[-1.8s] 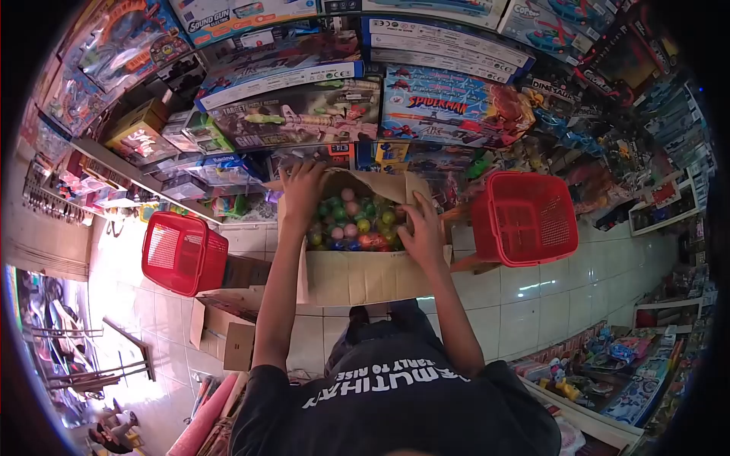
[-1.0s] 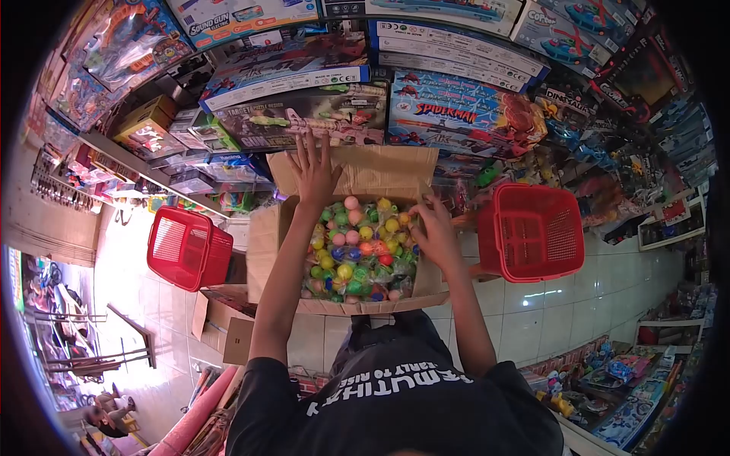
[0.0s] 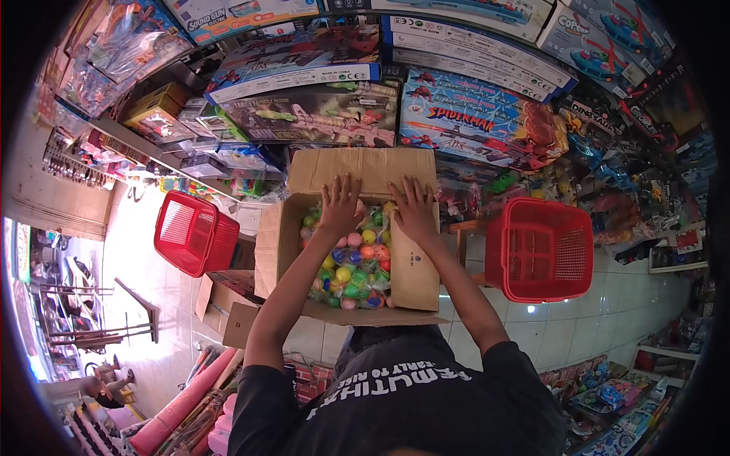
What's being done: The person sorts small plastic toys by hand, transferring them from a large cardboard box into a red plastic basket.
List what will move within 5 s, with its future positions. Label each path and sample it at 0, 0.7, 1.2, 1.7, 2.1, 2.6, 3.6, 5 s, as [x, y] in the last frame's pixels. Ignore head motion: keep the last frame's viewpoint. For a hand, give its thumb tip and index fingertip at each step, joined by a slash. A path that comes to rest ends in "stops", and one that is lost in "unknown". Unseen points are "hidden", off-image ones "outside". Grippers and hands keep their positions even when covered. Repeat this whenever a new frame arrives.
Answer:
left hand: [361, 215]/[357, 179] [360, 235]/[356, 211] [365, 307]/[366, 288] [369, 322]/[370, 308] [398, 287]/[392, 265] [394, 276]/[382, 256] [445, 287]/[446, 266] [352, 301]/[351, 276]
right hand: [398, 211]/[393, 185] [384, 327]/[375, 304] [379, 329]/[379, 313] [381, 324]/[382, 317] [421, 302]/[424, 290] [436, 286]/[439, 271] [464, 278]/[475, 258] [395, 282]/[400, 262]

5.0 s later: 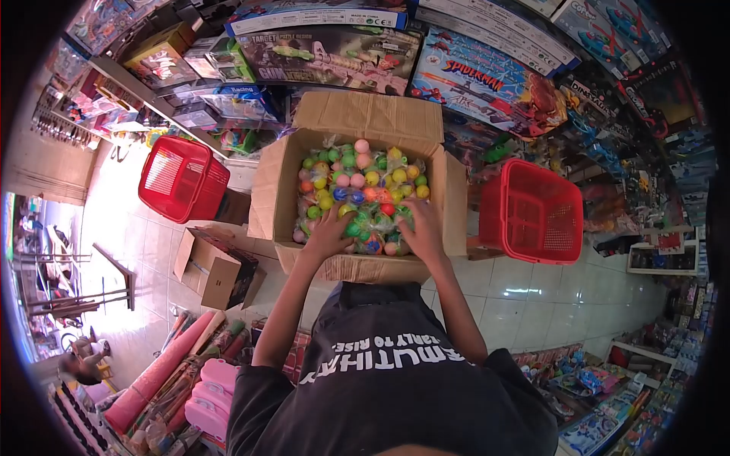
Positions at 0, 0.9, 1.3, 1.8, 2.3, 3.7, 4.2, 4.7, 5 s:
bagged yellow toy balls: hidden hidden [335, 215] [336, 223] [387, 214] [488, 234] stops
bagged green toy balls: hidden [338, 217] [319, 210] [314, 207] [359, 210] [516, 206] [525, 205] [510, 215] [510, 212]
left hand: [353, 241]/[354, 214] [345, 228]/[342, 203] [308, 208]/[313, 202] [301, 202]/[313, 201] [352, 210]/[360, 207] [523, 206]/[522, 200] [533, 207]/[532, 199] [529, 196]/[524, 208] [546, 195]/[535, 189]
right hand: [403, 218]/[411, 197] [341, 217]/[345, 220] [340, 215]/[342, 207] [347, 234]/[336, 224] [399, 227]/[394, 216] [492, 238]/[487, 233] [507, 224]/[502, 218] [518, 210]/[511, 201] [499, 209]/[493, 201]

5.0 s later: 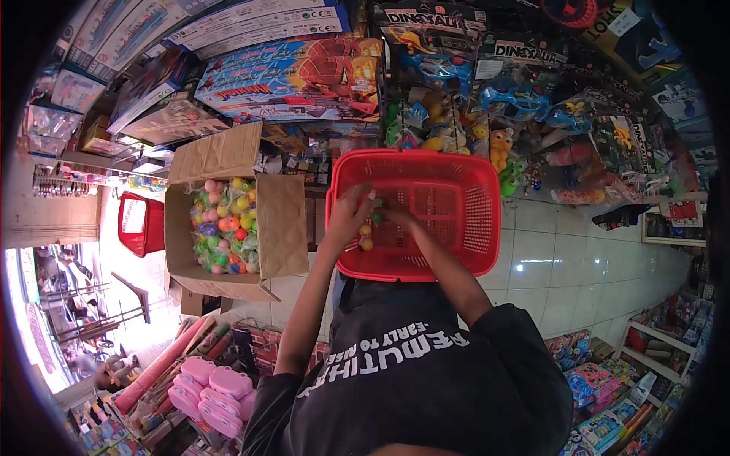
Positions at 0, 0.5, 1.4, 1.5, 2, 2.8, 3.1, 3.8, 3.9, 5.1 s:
bagged blue toy balls: [209, 229] [209, 229] [209, 229] [209, 229] [209, 229] [209, 229] [207, 228] [207, 229] [205, 229] [176, 238]
left hand: [374, 196]/[370, 188] [340, 204]/[333, 191] [325, 292]/[328, 289] [323, 309]/[322, 304] [284, 342]/[288, 341] [181, 277]/[179, 270] [188, 253]/[185, 243] [195, 247]/[194, 235] [195, 250]/[192, 235] [163, 236]/[168, 234]
right hand: [373, 209]/[371, 199] [363, 217]/[365, 210] [324, 291]/[323, 293] [316, 307]/[319, 308] [340, 302]/[346, 299] [208, 254]/[208, 244] [210, 236]/[203, 221] [201, 239]/[205, 228] [198, 239]/[204, 230] [198, 255]/[199, 246]

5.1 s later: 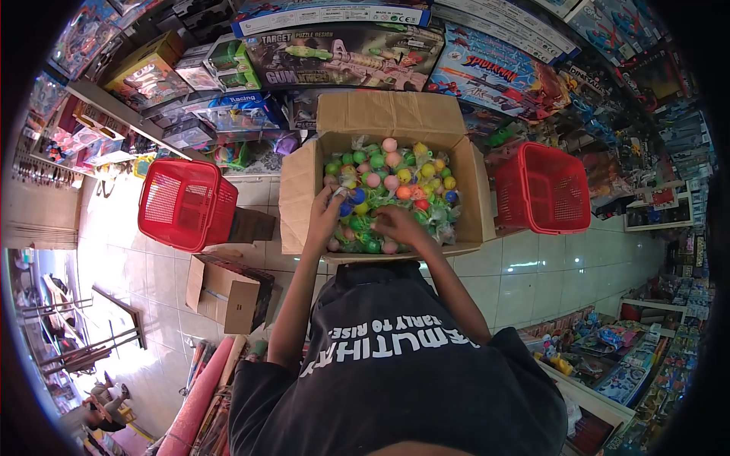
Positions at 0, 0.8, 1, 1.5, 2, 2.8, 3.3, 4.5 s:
bagged blue toy balls: [351, 202] [384, 210] [420, 220] [521, 244] [540, 228] [538, 175] [539, 174] [554, 168]
bagged green toy balls with neon string: [374, 223] [405, 220] [444, 227] [534, 250] [568, 233] [499, 177] [501, 176] [505, 177]
left hand: [344, 193]/[349, 192] [378, 217]/[373, 197] [417, 222]/[413, 201] [522, 248]/[521, 238] [541, 222]/[536, 223] [534, 164]/[531, 164] [534, 162]/[531, 163] [548, 164]/[546, 164]
right hand: [378, 227]/[377, 216] [414, 216]/[415, 216] [447, 228]/[454, 229] [536, 258]/[538, 262] [571, 240]/[573, 239] [500, 178]/[500, 172] [501, 181]/[502, 172] [547, 174]/[543, 173]

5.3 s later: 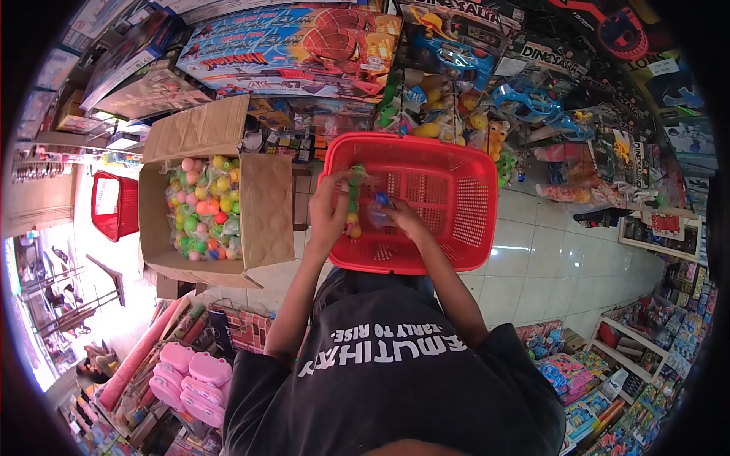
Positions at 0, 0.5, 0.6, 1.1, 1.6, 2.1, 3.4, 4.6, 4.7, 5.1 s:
bagged blue toy balls: [382, 205] [369, 225] stops
bagged dark green toy balls: hidden hidden hidden hidden hidden hidden hidden [171, 251] [165, 249] [151, 239]
left hand: [349, 191]/[353, 175] [334, 190]/[328, 178] [334, 190]/[328, 179] [335, 189]/[330, 180] [287, 236]/[294, 227] [348, 296]/[347, 295] [204, 318]/[208, 312] [163, 263]/[155, 241] [161, 257]/[156, 238] [149, 244]/[145, 232]
right hand: [380, 207]/[375, 202] [367, 221]/[364, 209] [367, 218]/[366, 212] [361, 225]/[366, 227] [395, 206]/[390, 211] [391, 303]/[391, 308] [203, 308]/[206, 306] [174, 237]/[178, 237] [163, 233]/[168, 236] [187, 236]/[194, 227]

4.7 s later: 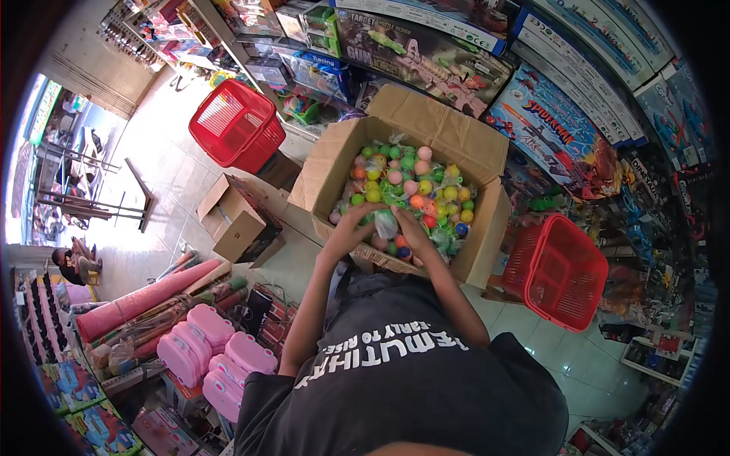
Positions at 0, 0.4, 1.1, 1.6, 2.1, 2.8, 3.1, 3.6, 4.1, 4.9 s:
bagged dark green toy balls: [383, 221] [360, 199] [351, 196] [412, 240] [491, 308] [544, 285] [556, 256] [553, 251] [560, 264] [539, 251]
bagged lime green toy balls: hidden [388, 211] [389, 217] [433, 256] [508, 323] [561, 308] [541, 269] [527, 262] hidden hidden
left hand: [373, 227]/[382, 204] [352, 203]/[354, 187] [359, 202]/[356, 193] [412, 231]/[418, 229] [499, 311]/[496, 307] [550, 278]/[550, 274] [559, 249]/[557, 243] [554, 244]/[551, 239] [562, 260]/[561, 255] [531, 262]/[536, 248]
right hand: [399, 205]/[386, 209] [399, 221]/[408, 216] [396, 224]/[403, 227] [448, 271]/[451, 280] [515, 330]/[516, 332] [564, 311]/[563, 315] [542, 269]/[543, 266] [525, 269]/[525, 262] [566, 273]/[568, 259] [541, 250]/[543, 245]

